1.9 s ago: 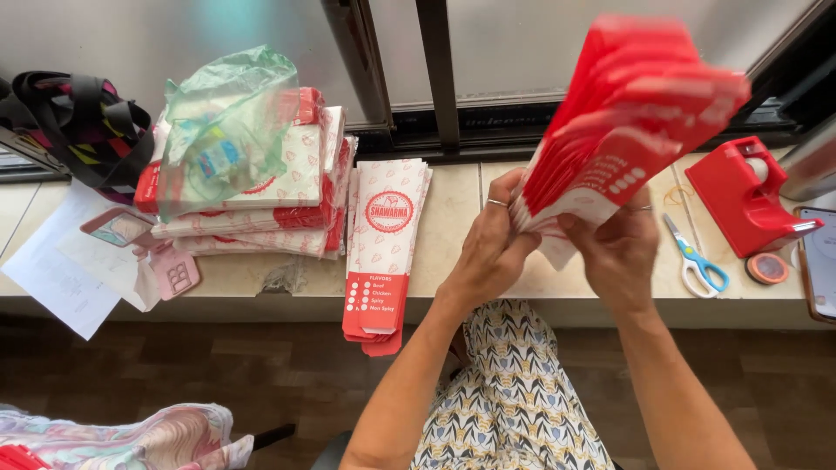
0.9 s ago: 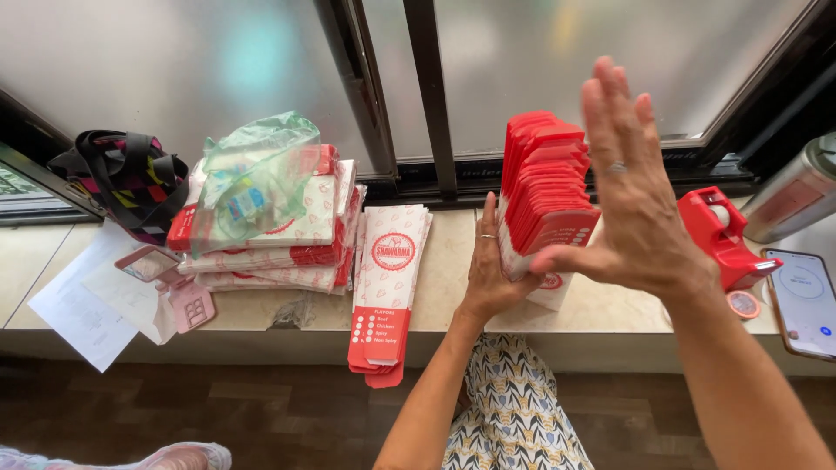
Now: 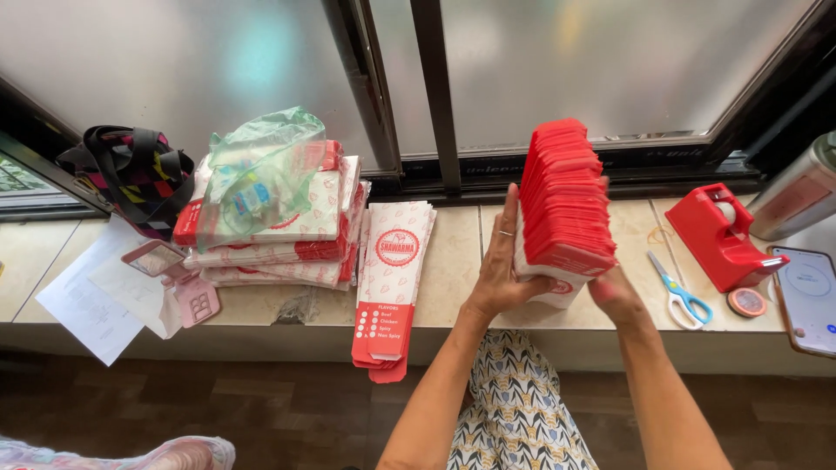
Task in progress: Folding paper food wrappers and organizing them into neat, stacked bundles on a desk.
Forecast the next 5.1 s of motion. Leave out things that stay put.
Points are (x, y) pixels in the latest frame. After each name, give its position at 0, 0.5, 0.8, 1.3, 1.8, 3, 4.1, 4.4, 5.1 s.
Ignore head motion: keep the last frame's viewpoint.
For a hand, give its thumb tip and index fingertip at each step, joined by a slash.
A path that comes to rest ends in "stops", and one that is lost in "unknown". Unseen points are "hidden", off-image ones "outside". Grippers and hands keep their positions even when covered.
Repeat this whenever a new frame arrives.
bundle of red and white shawarma wrappers: (563, 213) (563, 219) (566, 221) (567, 217) (567, 214) (563, 208) (572, 276) (556, 324) (517, 349)
left hand: (562, 281)/(510, 183) (559, 279)/(524, 187) (560, 290)/(523, 190) (559, 281)/(524, 190) (558, 281)/(522, 188) (569, 281)/(517, 180) (569, 296)/(563, 266) (548, 322)/(542, 307) (503, 338)/(501, 329)
right hand: (569, 287)/(549, 218) (544, 288)/(551, 237) (616, 286)/(583, 219) (620, 204)/(632, 204) (639, 199)/(649, 201) (617, 289)/(572, 227) (571, 266)/(582, 254) (558, 318)/(561, 297) (666, 240)/(663, 236)

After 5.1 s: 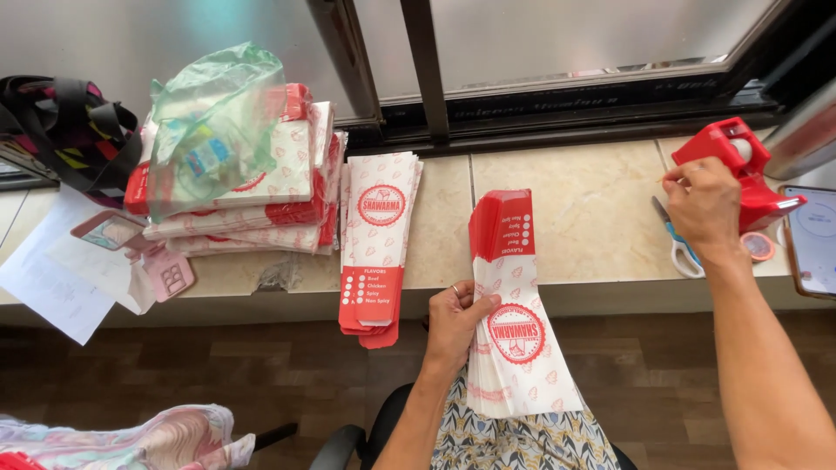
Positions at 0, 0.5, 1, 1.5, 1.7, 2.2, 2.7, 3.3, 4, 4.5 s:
bundle of red and white shawarma wrappers: (513, 307) (523, 305) (518, 312) (516, 328) (523, 333) (509, 327) (523, 354) (500, 369) (527, 353) (513, 337)
thin tan rubber band: (671, 181) (602, 250) (589, 270) (584, 340) (570, 335) (611, 316) hidden hidden (524, 328) hidden
left hand: (498, 297)/(496, 287) (506, 299)/(501, 287) (512, 316)/(511, 297) (507, 332)/(502, 285) (515, 344)/(531, 305) (488, 339)/(506, 326) (501, 378)/(520, 379) (484, 397)/(497, 402) (517, 357)/(487, 347) (500, 348)/(463, 330)
right hand: (672, 183)/(668, 178) (618, 250)/(612, 238) (618, 273)/(600, 261) (540, 343)/(552, 297) (533, 332)/(533, 288) (571, 309)/(587, 255) (609, 328)/(594, 262) (587, 370)/(566, 290) (562, 340)/(572, 304) (586, 336)/(562, 282)

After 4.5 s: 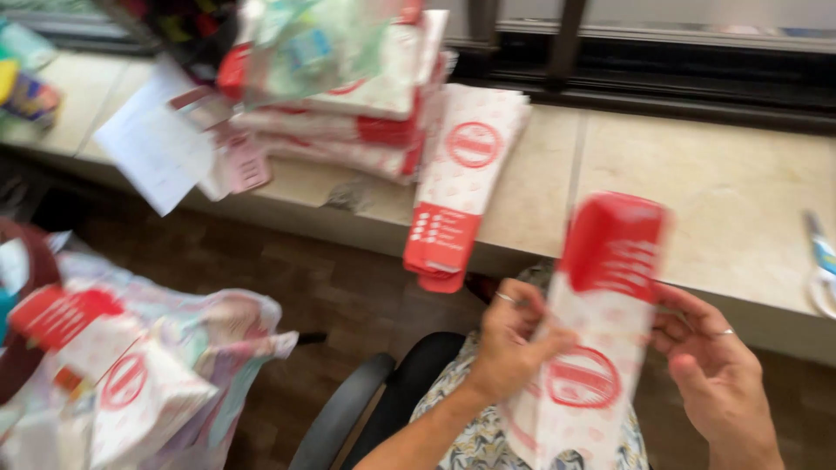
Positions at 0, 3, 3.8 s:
bundle of red and white shawarma wrappers: (594, 333) (98, 380) (76, 399)
left hand: (576, 340)/(539, 309) (97, 394)/(99, 386) (444, 245)/(432, 245)

